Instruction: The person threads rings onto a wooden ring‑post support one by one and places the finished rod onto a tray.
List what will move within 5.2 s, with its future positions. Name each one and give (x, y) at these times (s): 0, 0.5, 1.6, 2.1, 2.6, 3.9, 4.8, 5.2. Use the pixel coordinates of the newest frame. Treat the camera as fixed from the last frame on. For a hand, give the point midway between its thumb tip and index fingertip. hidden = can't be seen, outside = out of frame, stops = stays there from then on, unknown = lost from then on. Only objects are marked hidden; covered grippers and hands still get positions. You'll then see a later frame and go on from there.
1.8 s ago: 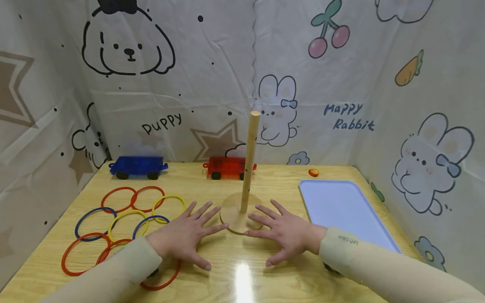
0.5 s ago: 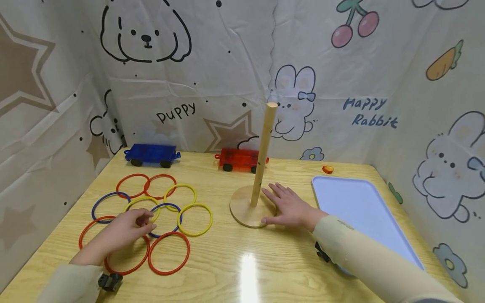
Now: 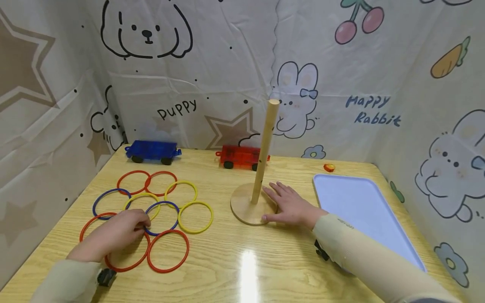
red plastic ring: (168, 251) (168, 250) (180, 216) (213, 164) (270, 108) (252, 199) stops
left hand: (152, 227) (170, 229) (172, 203) (197, 159) (246, 107) (238, 187) (183, 209) (183, 215)

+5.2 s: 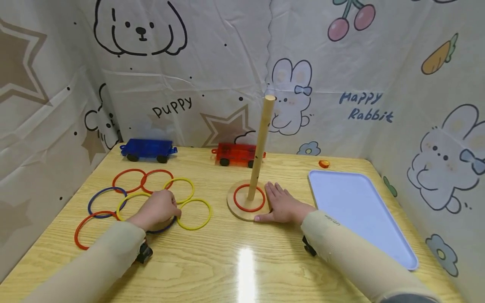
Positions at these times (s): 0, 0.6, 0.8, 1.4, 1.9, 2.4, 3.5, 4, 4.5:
yellow plastic ring: (194, 215) (188, 219) (191, 217) (209, 157) (253, 104) (251, 173) (247, 195) stops
left hand: (179, 213) (178, 211) (182, 206) (193, 153) (231, 104) (237, 164) (193, 167) (151, 189) (151, 198)

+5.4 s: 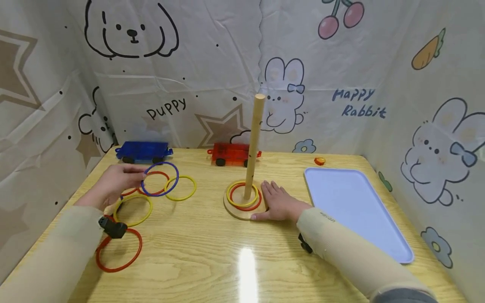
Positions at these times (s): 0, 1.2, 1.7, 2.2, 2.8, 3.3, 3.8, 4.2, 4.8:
blue plastic ring: (160, 178) (247, 162) (242, 193) (237, 196) stops
yellow plastic ring: (180, 188) (180, 188) (180, 188) (180, 188) (180, 188) (180, 188) (179, 187) (182, 175) (218, 107)
left hand: (150, 171) (235, 152) (232, 181) (219, 174) (170, 169) (171, 178) (170, 178) (171, 166) (204, 104)

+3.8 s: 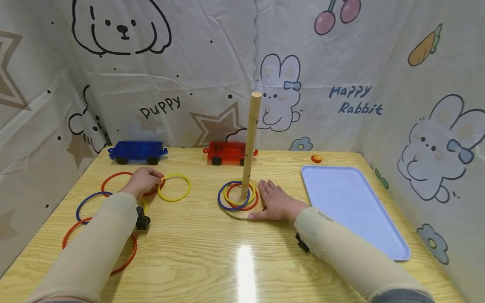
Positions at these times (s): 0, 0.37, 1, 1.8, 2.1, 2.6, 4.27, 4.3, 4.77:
yellow plastic ring: (174, 187) (177, 175) (213, 106) (243, 158) (239, 182) (239, 201) stops
red plastic ring: (114, 252) (114, 252) (114, 252) hidden hidden hidden (113, 252) (113, 252) (117, 243)
left hand: (166, 178) (166, 166) (199, 102) (232, 145) (229, 169) (220, 174) (114, 231) (114, 231) (110, 226)

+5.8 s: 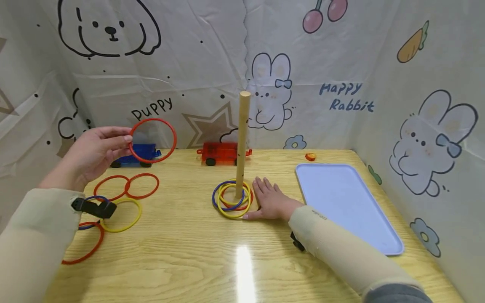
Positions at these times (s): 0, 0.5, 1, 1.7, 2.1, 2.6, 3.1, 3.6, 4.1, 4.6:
red plastic ring: (152, 141) (204, 94) (242, 114) (235, 183) (233, 193) (231, 198) stops
red plastic ring: (80, 242) (80, 242) (80, 242) (80, 242) (80, 242) (80, 242) (80, 242) (80, 242) (75, 246) (86, 215)
left hand: (137, 136) (185, 87) (225, 104) (225, 172) (219, 179) (170, 163) (88, 186) (74, 219) (74, 231) (79, 204)

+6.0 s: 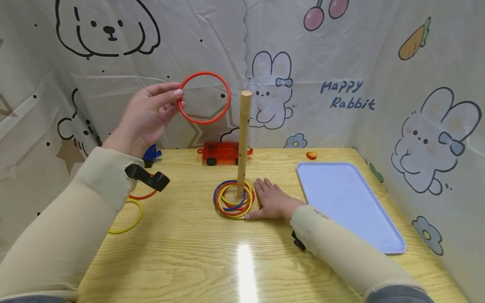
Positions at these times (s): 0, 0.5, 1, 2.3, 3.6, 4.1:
red plastic ring: (204, 98) (237, 144) (232, 182) (232, 200) stops
yellow plastic ring: (122, 215) (122, 215) (122, 215) (122, 215) hidden (119, 205)
left hand: (186, 93) (222, 134) (221, 172) (129, 174) unknown

